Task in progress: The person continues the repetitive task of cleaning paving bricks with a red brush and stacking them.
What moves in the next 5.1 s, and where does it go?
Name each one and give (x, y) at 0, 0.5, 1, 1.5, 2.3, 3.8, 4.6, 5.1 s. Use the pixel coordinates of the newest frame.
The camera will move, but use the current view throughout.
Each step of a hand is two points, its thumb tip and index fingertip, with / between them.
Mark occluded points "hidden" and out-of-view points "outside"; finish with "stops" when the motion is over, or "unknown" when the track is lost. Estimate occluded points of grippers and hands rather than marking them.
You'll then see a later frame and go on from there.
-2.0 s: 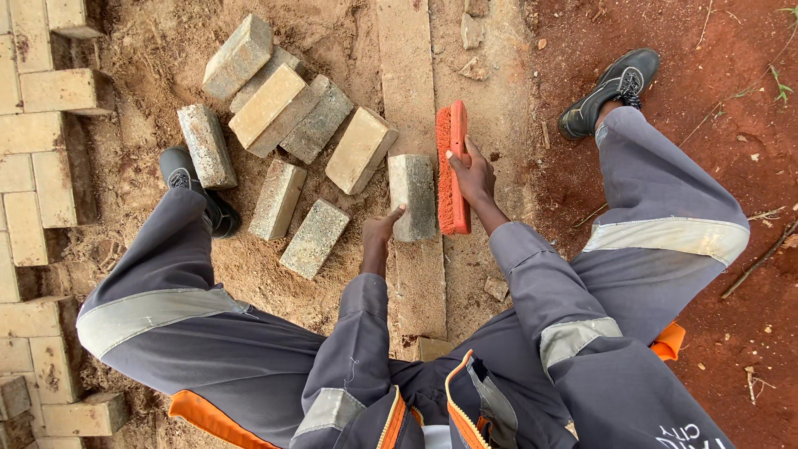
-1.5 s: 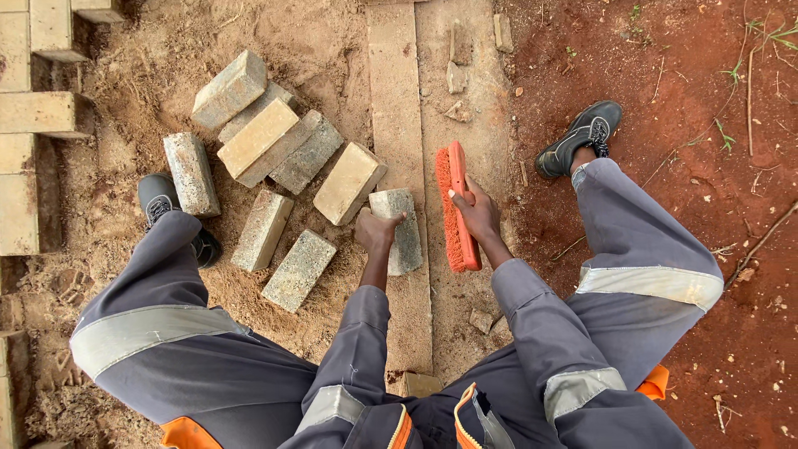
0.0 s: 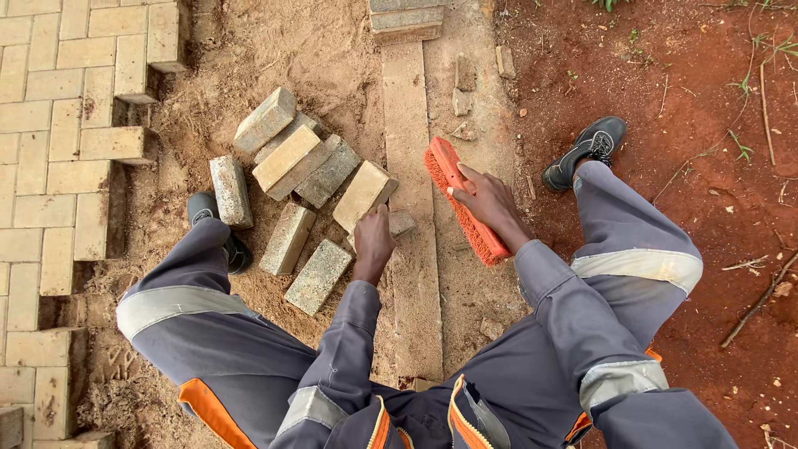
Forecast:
red scrub brush: (468, 201) (433, 241) (455, 227) (471, 218) (468, 259) (350, 302) (350, 302) (362, 311)
grey speckled paving brick: (391, 226) (418, 203) (399, 212) (403, 209) (405, 208) outside hidden hidden
left hand: (378, 238)/(384, 219) (392, 236)/(381, 202) (401, 232)/(368, 195) (398, 233)/(366, 188) (399, 230)/(381, 206) (385, 184)/(367, 165) (333, 240)/(323, 240) (301, 281)/(284, 298)
right hand: (456, 187)/(462, 165) (420, 231)/(420, 204) (444, 222)/(446, 196) (453, 208)/(459, 184) (451, 238)/(462, 243) outside (354, 265)/(354, 265) (358, 299)/(344, 295)

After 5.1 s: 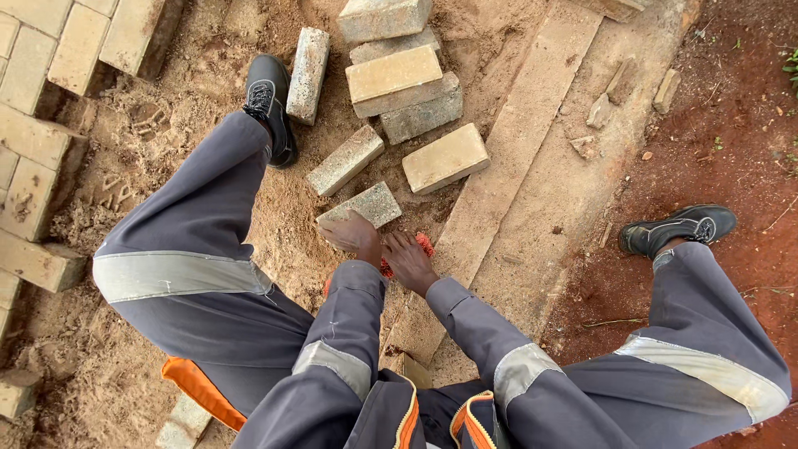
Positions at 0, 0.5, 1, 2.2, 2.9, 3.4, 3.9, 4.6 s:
red scrub brush: (384, 264) (425, 239) (494, 182) (719, 189) (515, 238) (497, 225) (479, 214) (561, 220)
grey speckled paving brick: (360, 213) (368, 207) (386, 214) (475, 190) (468, 200) (457, 185) (468, 185) (490, 194)
left hand: (349, 213)/(322, 220) (346, 210)/(333, 221) (385, 222)/(357, 235) (462, 206)/(465, 171) (461, 221)/(467, 187) (456, 210)/(464, 175) (452, 198)/(458, 171) (474, 215)/(487, 180)
right hand: (395, 260)/(383, 248) (465, 257)/(461, 228) (511, 203)/(513, 196) (769, 228)/(708, 178) (519, 242)/(543, 228) (510, 239)/(531, 216) (488, 234)/(512, 209) (562, 223)/(594, 218)

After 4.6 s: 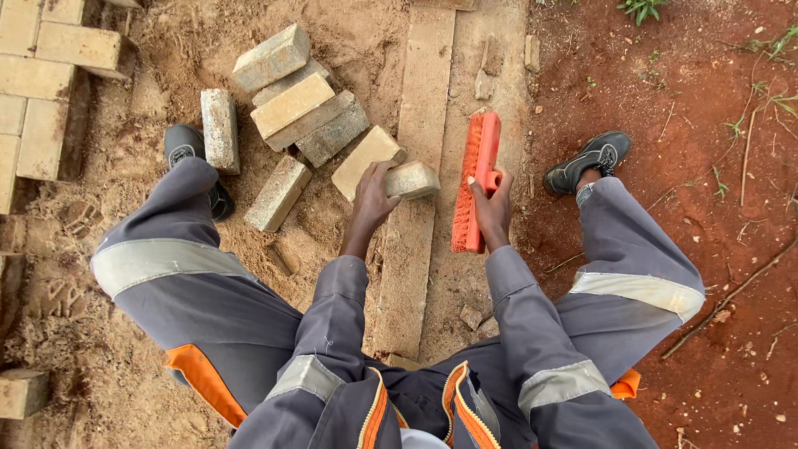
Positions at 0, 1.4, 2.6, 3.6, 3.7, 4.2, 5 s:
red scrub brush: (476, 182) (474, 217) (456, 190) (442, 198) (466, 201) (438, 195) (465, 210)
grey speckled paving brick: (410, 181) (426, 163) (395, 171) (389, 170) (397, 170) (386, 167) (387, 183)
left hand: (398, 201)/(397, 167) (421, 180)/(399, 157) (387, 193)/(374, 166) (373, 187)/(361, 162) (374, 190)/(363, 164) (378, 182)/(364, 156) (368, 221)/(349, 195)
right hand: (467, 180)/(493, 168) (463, 212)/(476, 194) (448, 192)/(464, 165) (434, 199)/(449, 180) (458, 199)/(476, 178) (430, 198)/(445, 175) (456, 201)/(475, 198)

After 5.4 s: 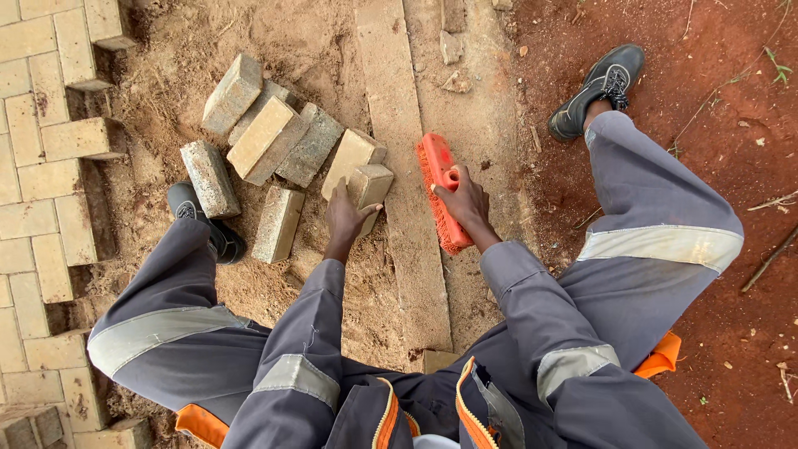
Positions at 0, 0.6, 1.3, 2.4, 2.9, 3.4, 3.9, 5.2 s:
red scrub brush: (444, 193) (415, 202) (465, 172) (524, 101) (511, 102) (506, 133) (497, 134) (510, 123)
grey speckled paving brick: (369, 190) (360, 200) (358, 186) outside outside hidden hidden hidden
yellow-faced paving brick: (266, 140) (266, 140) (266, 140) (266, 140) (266, 140) (266, 140) (253, 144) (342, 155)
left hand: (382, 209)/(345, 180) (367, 207)/(341, 190) (359, 178)/(332, 177) outside outside (295, 185)/(259, 188) (271, 194)/(231, 149) (334, 160)/(310, 151)
right hand: (435, 188)/(449, 174) (407, 204)/(414, 180) (451, 168)/(466, 133) (519, 119)/(540, 77) (509, 121)/(526, 81) (495, 136)/(515, 94) (488, 136)/(507, 95) (497, 133)/(519, 87)

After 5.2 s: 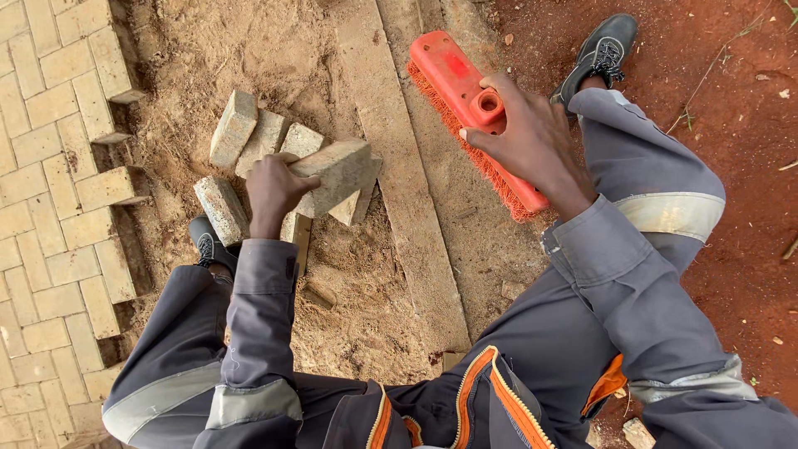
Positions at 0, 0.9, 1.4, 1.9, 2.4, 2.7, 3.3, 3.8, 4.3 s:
red scrub brush: (479, 125) (434, 222) (413, 234) (423, 225) (446, 223) (464, 225) (443, 222) (438, 231) (451, 234)
yellow-faced paving brick: (329, 176) (371, 220) (357, 219) (364, 215) (368, 217) (366, 214) (398, 206) (391, 212) (389, 209)
left hand: (326, 179)/(303, 174) (374, 225)/(355, 201) (374, 221)/(351, 195) (375, 219)/(353, 191) (371, 225)/(351, 197) (376, 214)/(353, 188) (415, 219)/(393, 188) (419, 219)/(393, 192) (416, 211)/(384, 194)
right hand: (465, 137)/(482, 88) (420, 215)/(440, 202) (402, 235)/(416, 210) (412, 222)/(425, 205) (431, 219)/(452, 202) (445, 218)/(466, 206) (435, 229)/(452, 191) (435, 237)/(440, 199) (442, 238)/(453, 197)

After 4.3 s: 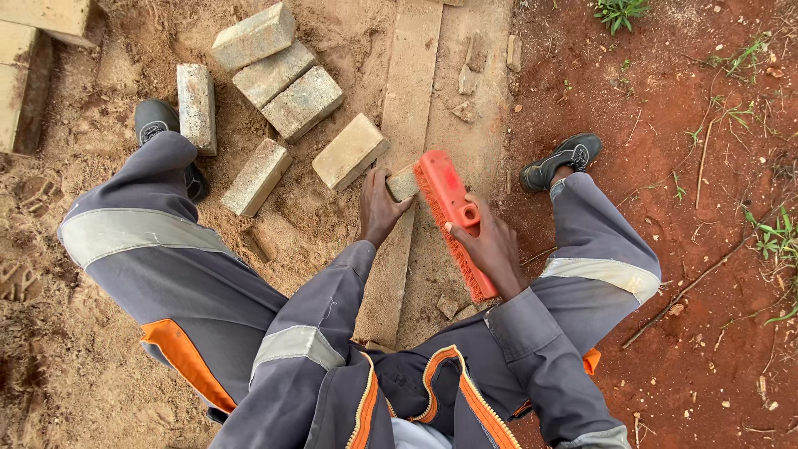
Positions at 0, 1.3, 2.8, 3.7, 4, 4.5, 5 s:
red scrub brush: (456, 224) (459, 194) (427, 200) (438, 207) (435, 207) (433, 205) (448, 173)
yellow-faced paving brick: (404, 183) (394, 152) (381, 148) (376, 155) (343, 186) (336, 194) (397, 173)
left hand: (413, 200)/(393, 171) (399, 162)/(371, 127) (358, 159)/(353, 125) (349, 171)/(347, 113) (367, 223)/(379, 179) (354, 211)/(364, 194) (395, 194)/(388, 151)
right hand: (450, 224)/(469, 196) (463, 179)/(471, 182) (424, 193)/(441, 185) (440, 195)/(453, 198) (438, 194)/(450, 199) (435, 193)/(448, 194) (445, 170)/(466, 151)

